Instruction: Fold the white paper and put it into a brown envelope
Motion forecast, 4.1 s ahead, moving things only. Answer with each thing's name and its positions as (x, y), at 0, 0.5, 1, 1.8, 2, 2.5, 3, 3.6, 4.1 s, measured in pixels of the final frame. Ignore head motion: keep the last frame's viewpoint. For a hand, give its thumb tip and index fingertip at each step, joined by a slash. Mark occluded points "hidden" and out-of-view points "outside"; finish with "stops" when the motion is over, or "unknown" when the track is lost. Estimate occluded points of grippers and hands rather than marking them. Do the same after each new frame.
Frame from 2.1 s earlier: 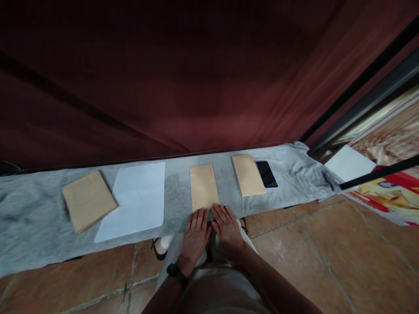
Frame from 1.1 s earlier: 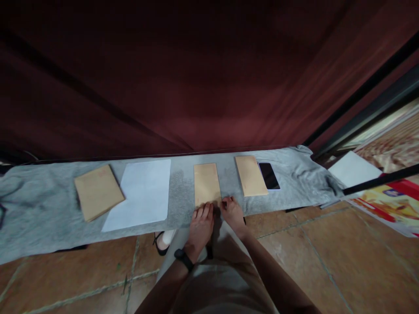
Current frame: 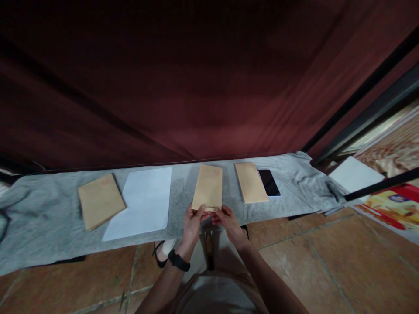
left hand: (207, 204)/(203, 204) (202, 210)/(199, 213) (199, 212)/(197, 214) (209, 226)/(210, 218) (210, 229)/(209, 216) (209, 230)/(206, 217) (214, 229)/(214, 214) (211, 232)/(208, 215) (205, 233)/(200, 214)
right hand: (215, 208)/(214, 210) (214, 209)/(216, 210) (220, 219)/(216, 212) (213, 229)/(206, 217) (213, 229)/(207, 216) (220, 229)/(216, 216) (219, 228)/(215, 215) (217, 227)/(215, 214) (222, 227)/(220, 213)

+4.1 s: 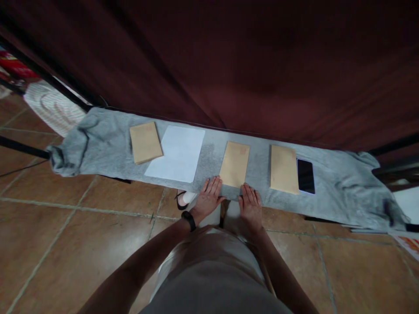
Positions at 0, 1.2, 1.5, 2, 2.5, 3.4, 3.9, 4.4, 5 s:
brown envelope: (234, 164) (234, 164) (234, 164) (234, 164) (234, 164) (255, 165) (240, 167) (234, 165) (234, 164)
left hand: (223, 198)/(222, 181) (231, 182)/(219, 169) (228, 180)/(219, 168) (218, 179)/(214, 173) (222, 181)/(217, 177) (241, 183)/(239, 186) (232, 183)/(228, 180) (225, 179)/(221, 177) (220, 181)/(221, 178)
right hand: (241, 199)/(241, 187) (236, 197)/(238, 186) (237, 198)/(238, 186) (237, 197)/(238, 185) (237, 197)/(238, 185) (249, 183)/(241, 188) (243, 184)/(240, 188) (243, 183)/(243, 182) (236, 197)/(233, 186)

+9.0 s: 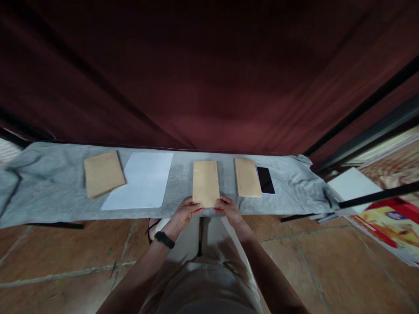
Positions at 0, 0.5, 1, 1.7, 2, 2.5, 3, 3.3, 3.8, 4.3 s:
left hand: (203, 205)/(201, 200) (204, 201)/(202, 196) (199, 197)/(194, 195) (198, 199)/(193, 193) (198, 199)/(194, 194) (197, 201)/(196, 198) (202, 211)/(206, 203) (204, 217)/(207, 204) (205, 217)/(208, 204) (200, 216)/(206, 206)
right hand: (215, 201)/(218, 202) (210, 201)/(212, 202) (211, 200)/(212, 203) (214, 205)/(213, 205) (209, 210)/(205, 202) (208, 214)/(204, 202) (209, 215)/(204, 202) (208, 215)/(205, 202) (215, 215)/(212, 202) (206, 215)/(205, 202)

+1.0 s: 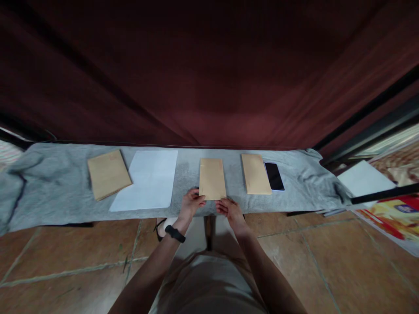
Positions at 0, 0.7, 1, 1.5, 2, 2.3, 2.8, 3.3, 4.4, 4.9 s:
left hand: (208, 196)/(202, 193) (206, 197)/(201, 192) (206, 198)/(202, 193) (206, 199)/(205, 197) (211, 209)/(214, 201) (213, 215)/(216, 202) (214, 215)/(216, 202) (209, 214)/(215, 204) (205, 215)/(206, 202) (222, 217)/(223, 202)
right hand: (221, 199)/(221, 202) (224, 204)/(222, 204) (219, 209)/(214, 200) (218, 212)/(213, 200) (218, 213)/(213, 201) (218, 213)/(213, 201) (224, 213)/(221, 201) (216, 213)/(214, 201) (226, 212)/(223, 200) (225, 211)/(222, 199)

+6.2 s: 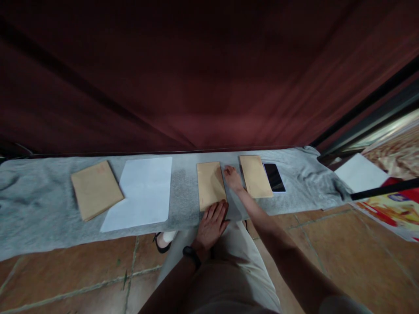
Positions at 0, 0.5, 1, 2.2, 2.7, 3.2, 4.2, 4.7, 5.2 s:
brown envelope: (211, 185) (212, 183) (204, 173) (209, 182) stops
left hand: (227, 222)/(226, 206) (217, 213)/(217, 202) (203, 191)/(199, 191) (205, 202)/(198, 200) (210, 214)/(212, 206) (215, 218)/(216, 204) (208, 220)/(210, 205) (211, 221)/(205, 206) (214, 216)/(216, 203)
right hand: (221, 173)/(222, 171) (226, 198)/(222, 200) (224, 193)/(220, 194) (222, 200)/(223, 204) (223, 202)/(223, 207) (225, 204)/(224, 205) (212, 217)/(212, 204) (218, 216)/(219, 203) (220, 216)/(220, 203)

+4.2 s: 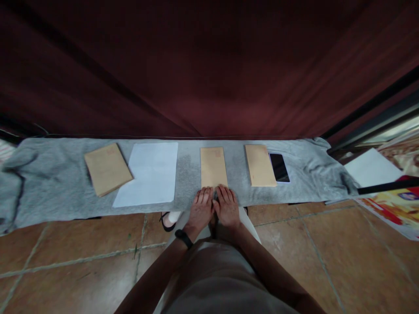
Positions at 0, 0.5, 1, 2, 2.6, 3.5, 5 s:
left hand: (211, 203)/(213, 190) (214, 204)/(208, 190) (217, 200)/(219, 188) (209, 202)/(207, 189) stops
right hand: (215, 201)/(215, 188) (220, 200)/(222, 188) (222, 200)/(223, 188) (226, 198)/(226, 187) stops

